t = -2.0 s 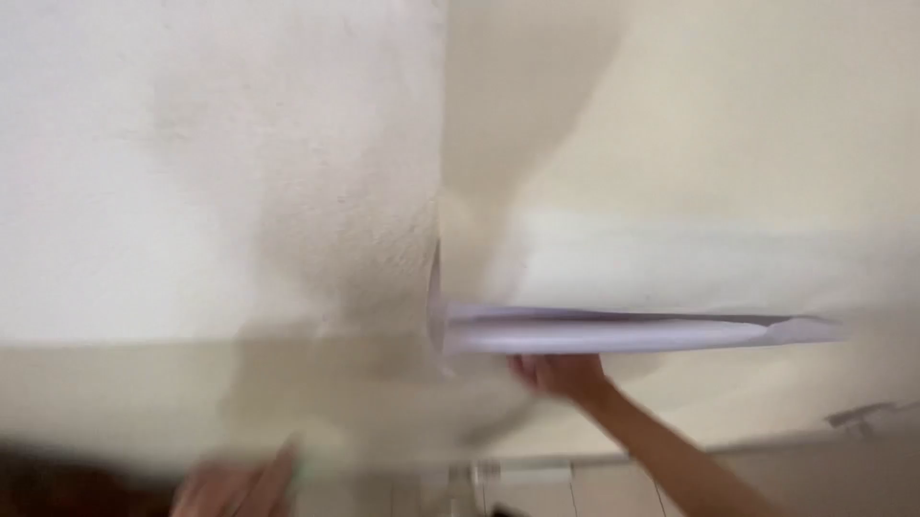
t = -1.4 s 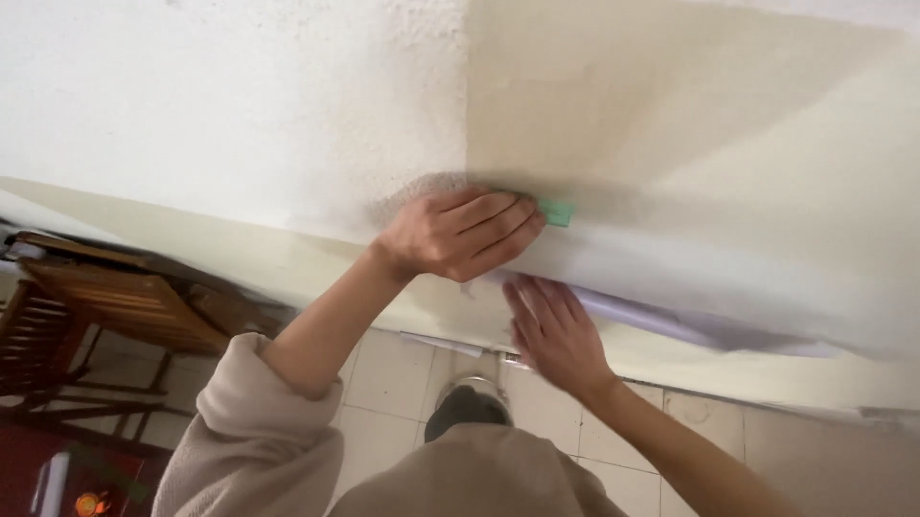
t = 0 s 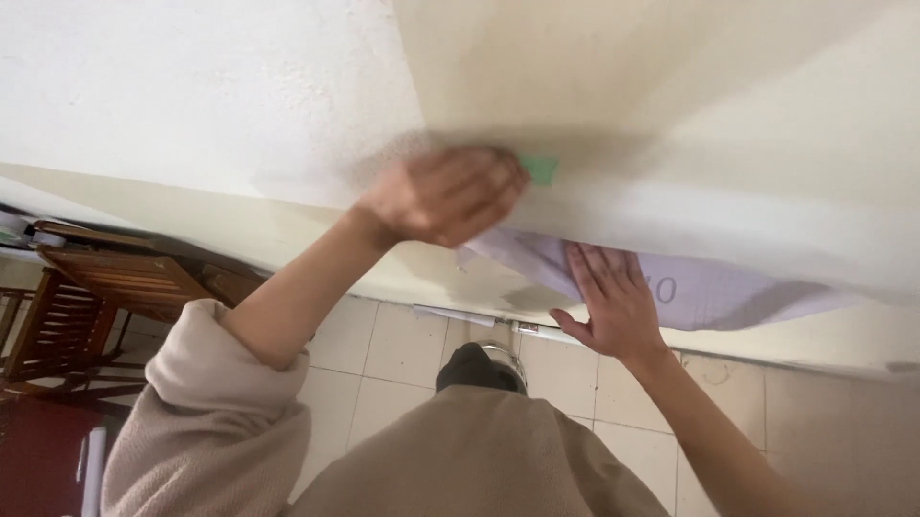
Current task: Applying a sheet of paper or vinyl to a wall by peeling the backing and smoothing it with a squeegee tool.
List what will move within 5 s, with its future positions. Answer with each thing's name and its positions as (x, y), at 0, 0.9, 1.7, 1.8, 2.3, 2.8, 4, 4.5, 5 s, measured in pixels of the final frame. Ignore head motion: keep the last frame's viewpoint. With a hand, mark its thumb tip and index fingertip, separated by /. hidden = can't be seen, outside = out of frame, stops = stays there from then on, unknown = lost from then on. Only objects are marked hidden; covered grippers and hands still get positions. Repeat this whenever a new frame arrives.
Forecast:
green plastic squeegee: (526, 168) (488, 159) (566, 165) (583, 149) (634, 178) (685, 207) outside outside outside
pale lilac backing paper: (661, 284) (638, 273) (636, 281) (632, 278) (630, 277) (641, 278) (658, 278) (651, 272) (620, 260)
left hand: (517, 187)/(518, 178) (476, 162)/(470, 164) (550, 183)/(538, 178) (570, 186)/(555, 178) (622, 196)/(606, 189) (673, 222)/(666, 210) outside/(903, 248) outside outside/(908, 258)
right hand: (548, 315)/(562, 252) (573, 292)/(609, 241) (566, 279)/(606, 242) (559, 282)/(601, 243) (547, 282)/(595, 243) (548, 283)/(592, 245) (559, 274)/(586, 246) (560, 274)/(591, 245) (562, 237)/(631, 226)

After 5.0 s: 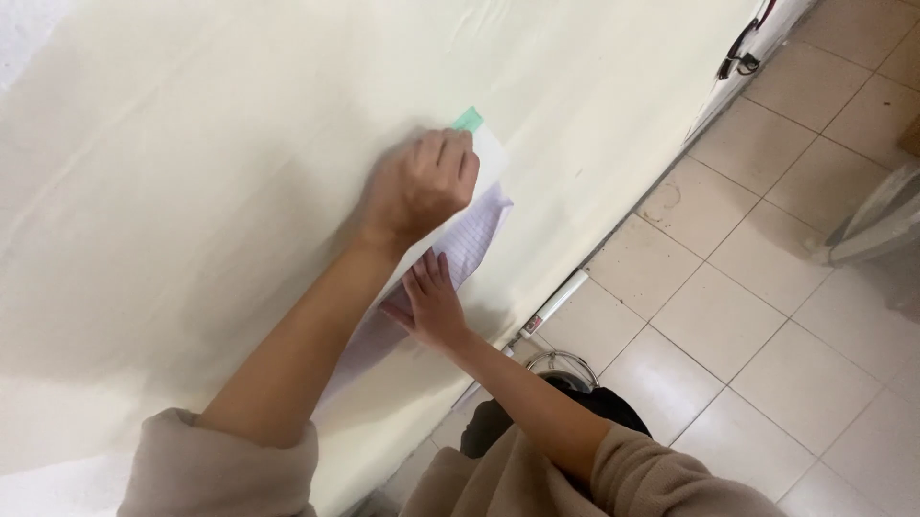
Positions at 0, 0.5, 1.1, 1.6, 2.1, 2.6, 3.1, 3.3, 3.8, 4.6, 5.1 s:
green plastic squeegee: (463, 125) (458, 115) (470, 126) (469, 146) (476, 148) (444, 156) (400, 210) (370, 236) (307, 320) (213, 388) (231, 402)
pale lilac backing paper: (428, 276) (432, 281) (437, 284) (442, 286) (444, 287) (452, 289) (463, 289) (462, 291) (462, 291) (448, 307) (434, 316)
left hand: (460, 132)/(451, 150) (460, 133)/(450, 151) (469, 146)/(462, 159) (464, 156)/(460, 166) (472, 163)/(472, 167) (448, 172)/(446, 170) (402, 225)/(399, 228) (373, 254)/(372, 253) (304, 333)/(312, 322) (207, 405)/(217, 393) (225, 414)/(229, 407)
right hand: (384, 306)/(400, 256) (396, 305)/(411, 259) (391, 299)/(422, 250) (411, 293)/(438, 249) (421, 295)/(446, 255) (428, 294)/(452, 254) (435, 291)/(456, 249) (444, 293)/(465, 248) (449, 291)/(466, 245) (433, 308)/(451, 258) (424, 332)/(432, 280)

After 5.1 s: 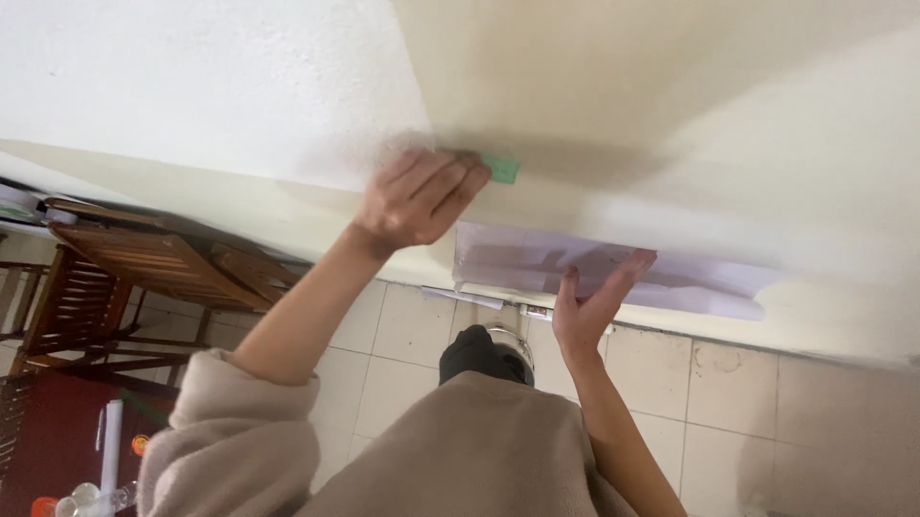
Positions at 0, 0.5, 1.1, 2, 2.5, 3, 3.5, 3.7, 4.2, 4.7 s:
green plastic squeegee: (490, 167) (496, 156) (504, 175) (512, 186) (502, 168) (500, 188) (505, 180) (558, 191) (603, 186) (681, 206)
pale lilac backing paper: (604, 270) (607, 267) (607, 266) (614, 268) (612, 270) (609, 269) (611, 269) (610, 267) (620, 275) (625, 279)
left hand: (481, 170)/(479, 166) (494, 166)/(493, 162) (504, 182)/(502, 178) (509, 183)/(508, 187) (494, 174)/(496, 176) (490, 187)/(492, 188) (503, 186)/(501, 187) (550, 197)/(550, 193) (588, 206)/(593, 195) (667, 213)/(671, 209)
right hand: (576, 267)/(645, 249) (567, 282)/(627, 253) (567, 292)/(611, 258) (580, 258)/(616, 230) (578, 263)/(615, 236) (573, 266)/(612, 234) (573, 272)/(612, 237) (574, 271)/(615, 239) (585, 299)/(612, 270) (619, 325)/(651, 302)

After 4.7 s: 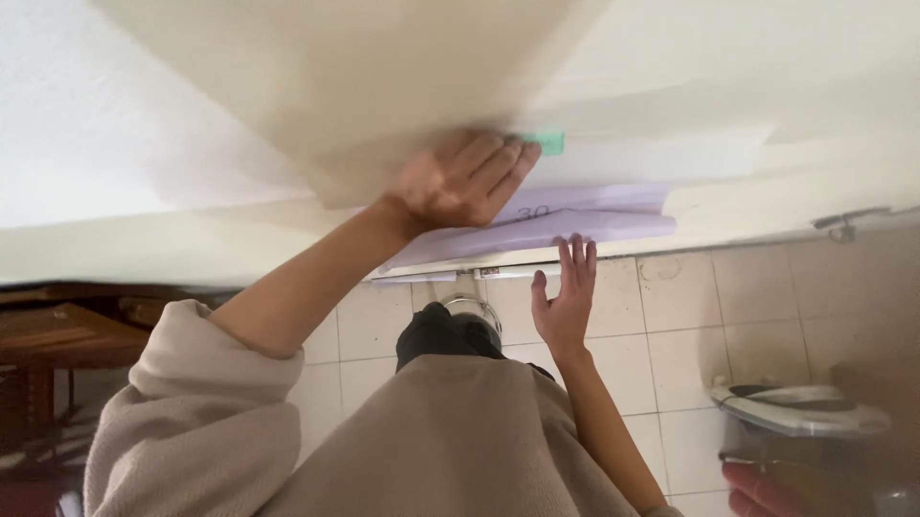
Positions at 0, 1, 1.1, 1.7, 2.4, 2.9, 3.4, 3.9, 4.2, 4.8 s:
green plastic squeegee: (536, 142) (650, 139) (659, 138) (732, 133) (746, 129) (714, 153) (705, 158) (707, 153) (692, 160) (722, 147)
pale lilac backing paper: (532, 225) (532, 225) (532, 225) (532, 219) (519, 199) (523, 215) (521, 212) (516, 213) (477, 234) (513, 228)
left hand: (524, 153)/(529, 147) (641, 145)/(627, 149) (652, 141)/(636, 148) (706, 144)/(686, 155) (723, 151)/(695, 155) (703, 162)/(678, 166) (692, 168)/(663, 174) (695, 166)/(666, 175) (678, 170)/(648, 179) (702, 163)/(672, 176)
right hand: (540, 270)/(561, 240) (581, 292)/(610, 270) (583, 293)/(613, 272) (572, 179)/(614, 155) (566, 180)/(595, 177) (575, 181)/(601, 171) (567, 189)/(590, 181) (557, 194)/(577, 188) (562, 199)/(562, 198) (591, 207)/(560, 186)

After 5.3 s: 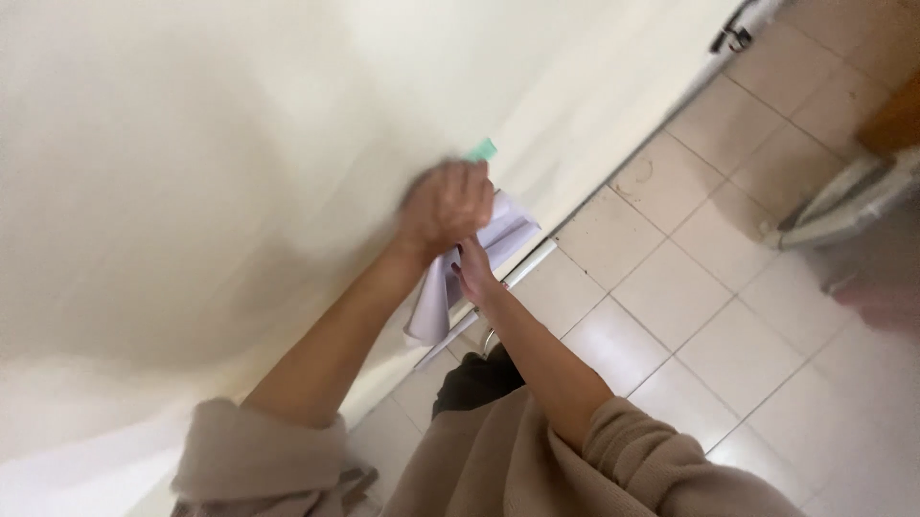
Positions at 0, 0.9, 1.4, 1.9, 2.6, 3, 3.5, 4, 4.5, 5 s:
green plastic squeegee: (479, 152) (414, 129) (427, 197) (456, 186) (478, 162) (456, 185) (426, 216) (381, 262) (406, 232) (418, 171)
pale lilac backing paper: (460, 270) (431, 287) (431, 304) (435, 305) (430, 309) (425, 302) (415, 320) (418, 308) (389, 336) (435, 289)
left hand: (479, 165)/(472, 186) (413, 158)/(418, 173) (430, 214)/(424, 214) (458, 204)/(457, 200) (476, 183)/(474, 197) (444, 194)/(442, 206) (419, 234)/(417, 245) (380, 269)/(383, 273) (402, 250)/(405, 239) (422, 202)/(424, 195)
right hand: (457, 220)/(463, 217) (472, 230)/(438, 236) (465, 243)/(434, 248) (466, 244)/(434, 249) (462, 244)/(429, 250) (458, 246)/(424, 253) (457, 255)/(417, 261) (449, 246)/(405, 253) (449, 243)/(406, 253) (474, 230)/(425, 238)

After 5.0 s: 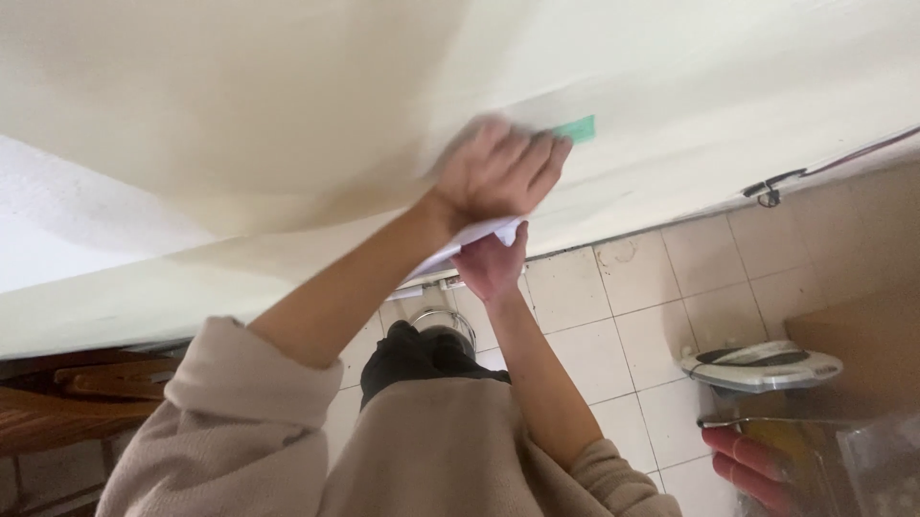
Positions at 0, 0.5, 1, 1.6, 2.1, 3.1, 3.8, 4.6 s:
green plastic squeegee: (569, 131) (581, 145) (555, 116) (586, 122) (548, 171) hidden (368, 376) (240, 204)
pale lilac backing paper: (457, 246) (437, 256) (448, 247) (439, 255) (449, 254) (349, 348) (311, 433) (279, 448)
left hand: (554, 160)/(556, 155) (563, 156)/(553, 163) (546, 119)/(545, 122) (570, 133)/(570, 134) (547, 172)/(534, 176) (394, 367)/(389, 372) (392, 381)/(381, 366) (315, 374)/(324, 380)
right hand: (526, 215)/(475, 195) (496, 221)/(450, 210) (508, 206)/(459, 195) (498, 200)/(442, 188) (467, 209)/(424, 199) (436, 331)/(432, 337) (384, 389)/(375, 371) (261, 196)/(254, 202)

